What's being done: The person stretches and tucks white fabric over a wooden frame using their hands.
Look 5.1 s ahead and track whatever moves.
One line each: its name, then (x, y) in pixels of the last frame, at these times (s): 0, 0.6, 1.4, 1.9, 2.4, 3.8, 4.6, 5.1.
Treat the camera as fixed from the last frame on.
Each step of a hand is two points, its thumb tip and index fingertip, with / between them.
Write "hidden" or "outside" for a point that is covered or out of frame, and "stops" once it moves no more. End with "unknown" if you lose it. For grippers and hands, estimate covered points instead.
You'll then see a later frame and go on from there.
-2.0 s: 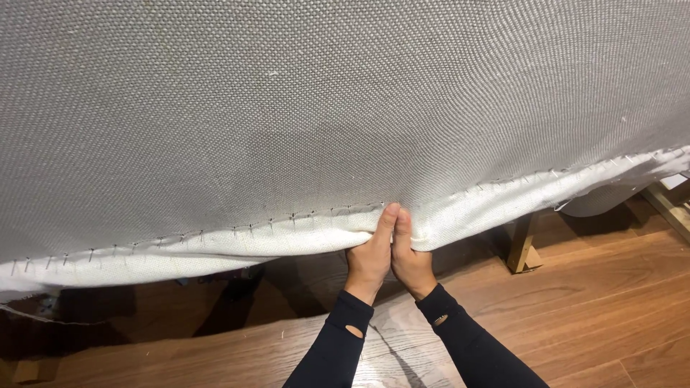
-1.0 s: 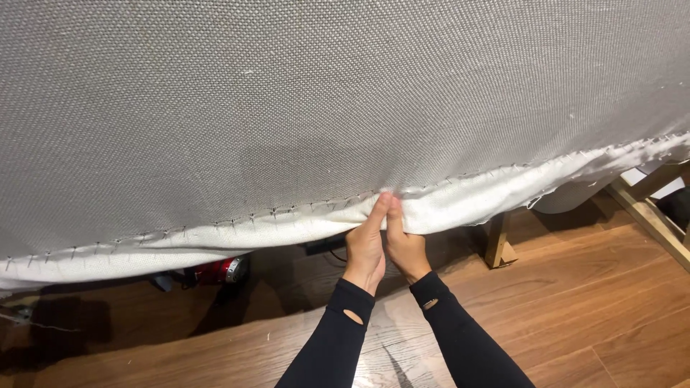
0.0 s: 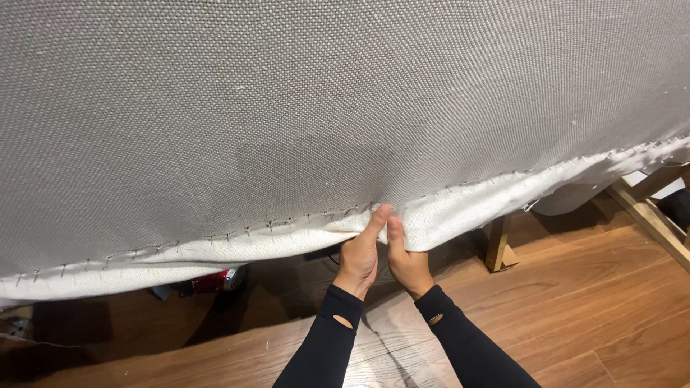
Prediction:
left hand: (382, 211)/(382, 195) (389, 216)/(394, 207) (389, 211)/(395, 208) (391, 211)/(395, 207) (377, 207)/(377, 202) (379, 200)/(380, 191) (380, 206)/(384, 198) (384, 212)/(390, 206)
right hand: (391, 223)/(382, 227) (396, 230)/(386, 234) (394, 225)/(385, 220) (394, 225)/(386, 217) (407, 212)/(398, 203) (390, 209)/(377, 201) (395, 205)/(396, 190) (401, 212)/(396, 197)

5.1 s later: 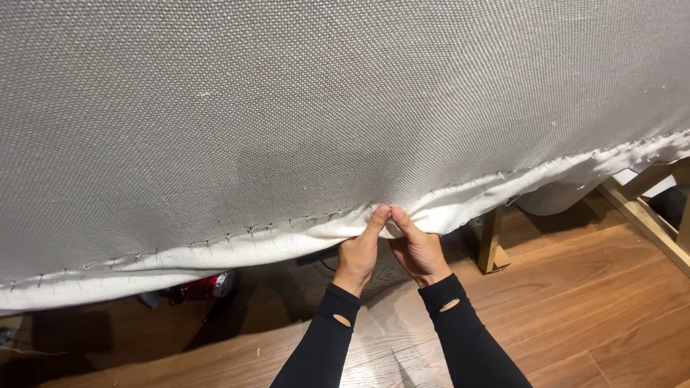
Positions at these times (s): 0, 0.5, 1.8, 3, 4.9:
white fabric: (336, 228) (343, 232) (354, 229) (360, 206) (388, 200)
left hand: (382, 211)/(388, 205) (390, 217)/(396, 213) (399, 217)/(403, 210) (381, 219)/(385, 219) (368, 194)/(367, 197)
right hand: (399, 211)/(394, 197) (406, 218)/(399, 202) (413, 212)/(407, 196) (407, 202)/(400, 197) unknown

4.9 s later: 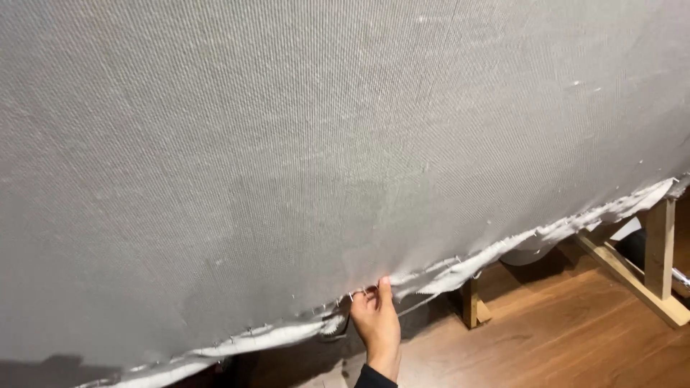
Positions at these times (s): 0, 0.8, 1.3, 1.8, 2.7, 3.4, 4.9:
white fabric: (404, 289) (388, 278) (374, 289) (368, 289) (334, 312) (347, 295) (374, 303)
left hand: (384, 283)/(383, 284) (351, 273)/(348, 277) (334, 284)/(332, 288) (305, 290)/(305, 294) (304, 290)/(313, 292) (305, 293)/(316, 290) (329, 293)/(336, 295)

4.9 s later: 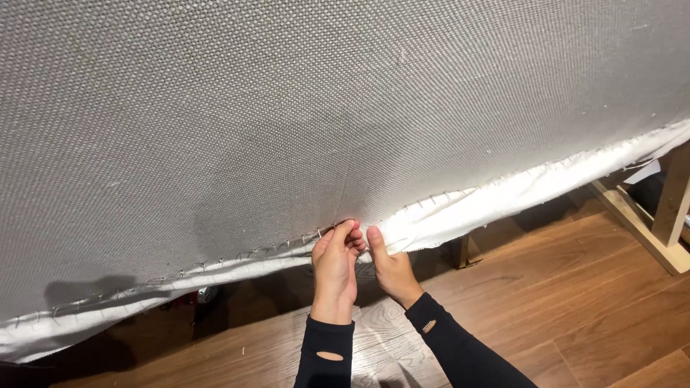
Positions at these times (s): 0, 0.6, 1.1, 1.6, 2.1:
white fabric: (394, 233) (384, 234) (374, 234) stops
left hand: (349, 222)/(356, 224) (343, 242)/(322, 252) (350, 237)/(350, 226) (351, 231)/(355, 221) (353, 229)/(352, 219)
right hand: (374, 231)/(364, 242) (367, 231)/(354, 242) (362, 232)/(348, 240) stops

